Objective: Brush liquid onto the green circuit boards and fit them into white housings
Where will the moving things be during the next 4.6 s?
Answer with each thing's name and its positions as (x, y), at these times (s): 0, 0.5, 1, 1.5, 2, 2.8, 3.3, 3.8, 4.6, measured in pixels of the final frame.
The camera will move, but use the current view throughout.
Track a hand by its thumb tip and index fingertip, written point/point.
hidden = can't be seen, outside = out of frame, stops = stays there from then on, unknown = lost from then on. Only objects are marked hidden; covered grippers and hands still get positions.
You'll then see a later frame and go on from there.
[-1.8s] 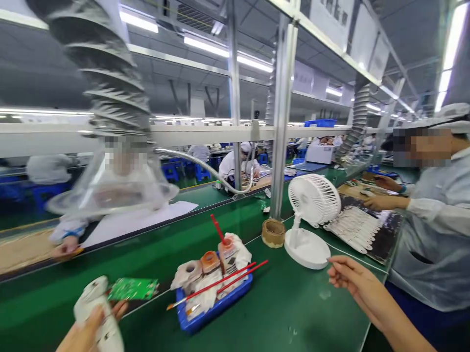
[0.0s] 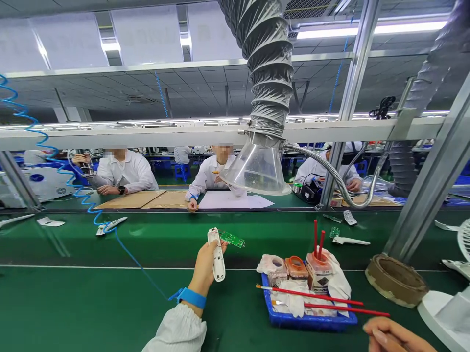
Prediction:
white housing with wired green circuit board: (217, 254) (236, 232) (233, 232) (230, 232) hidden hidden hidden hidden hidden
white housing with wired green circuit board: (350, 241) (350, 241) (350, 241) (350, 241) (303, 222) (268, 210) (217, 243) (197, 275) (202, 277)
long red-handled brush: (310, 295) (310, 295) (310, 295) (310, 295) (310, 295) (302, 284) (299, 285) (298, 286) (296, 289)
left hand: (219, 239)/(221, 239) (235, 218)/(240, 224) unknown

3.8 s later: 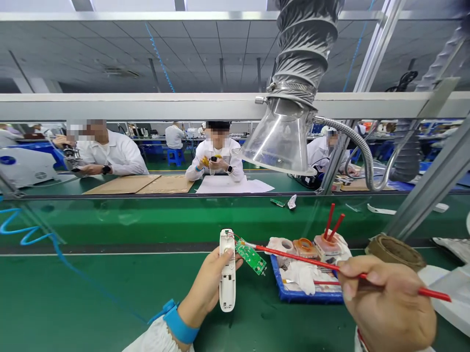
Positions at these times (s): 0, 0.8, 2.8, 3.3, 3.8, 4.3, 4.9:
white housing with wired green circuit board: (228, 270) (228, 272) (234, 234) (267, 209) stops
white housing with wired green circuit board: (292, 201) (292, 201) (292, 201) (251, 208) (213, 214) (236, 253) (242, 261)
long red-handled brush: (326, 270) (339, 279) (354, 255) (359, 248) (363, 240) (355, 255) (357, 267)
left hand: (234, 246)/(236, 245) (238, 250)/(241, 250) (241, 221)/(241, 223) unknown

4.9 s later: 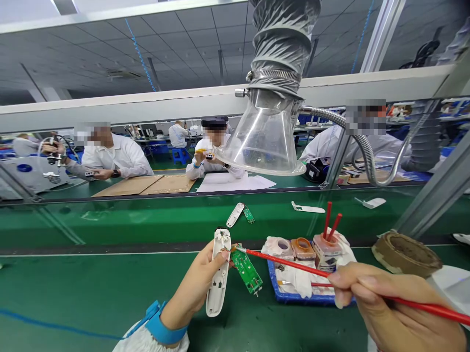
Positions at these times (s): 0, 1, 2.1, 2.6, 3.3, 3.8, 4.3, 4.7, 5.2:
white housing with wired green circuit board: (218, 273) (209, 295) outside outside (252, 345) (247, 350) (233, 343) (230, 312) (233, 315)
long red-handled brush: (345, 281) (328, 271) (347, 299) stops
left hand: (230, 249)/(232, 249) (221, 253)/(221, 238) (260, 287)/(251, 254) (252, 282)/(250, 254) (258, 289)/(244, 252) (252, 289)/(241, 249) (242, 291)/(232, 245) (236, 291)/(226, 243) (228, 287)/(248, 257)
right hand: (358, 289)/(367, 286) (357, 253)/(366, 257) (322, 337)/(316, 333) (274, 304)/(265, 315) (273, 307)/(260, 314) (273, 317)/(257, 305) (282, 302)/(262, 300) (279, 324)/(265, 332) (259, 339)/(255, 296)

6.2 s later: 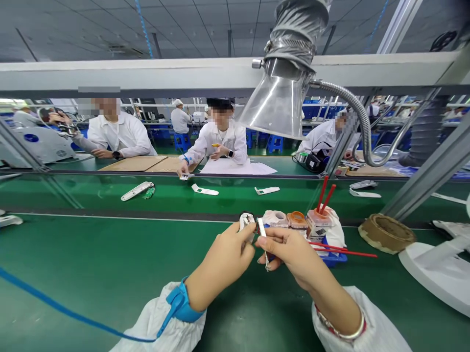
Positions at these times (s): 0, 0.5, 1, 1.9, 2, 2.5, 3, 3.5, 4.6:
white housing with wired green circuit board: (248, 233) (244, 249) (240, 254) (250, 264) (247, 260) (245, 255) (248, 263) (257, 265) (254, 253)
left hand: (248, 241)/(259, 230) (252, 235)/(260, 231) (247, 232)/(261, 236) (250, 243)/(259, 221) (251, 240)/(261, 222) (247, 242)/(254, 253) (250, 242)/(263, 248) (252, 239)/(253, 213) (259, 234)/(251, 209)
right hand: (256, 237)/(251, 235) (254, 238)/(254, 232) (252, 245)/(254, 217) (260, 241)/(257, 216) (260, 242)/(256, 216) (256, 248)/(252, 222) (257, 248)/(256, 223) (261, 243)/(258, 219) (261, 242)/(256, 224)

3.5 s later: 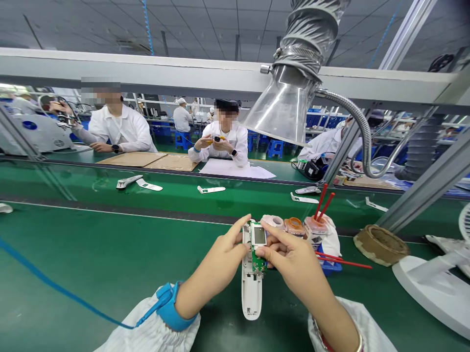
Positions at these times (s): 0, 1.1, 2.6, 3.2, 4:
white housing with wired green circuit board: (253, 269) (250, 256) (243, 244) (239, 246) (238, 246)
left hand: (249, 242)/(252, 216) (257, 238)/(249, 212) (247, 229)/(237, 204) stops
right hand: (258, 247)/(256, 223) (258, 246)/(253, 227) (248, 256)/(250, 229) (251, 258)/(243, 266) (248, 259)/(241, 272)

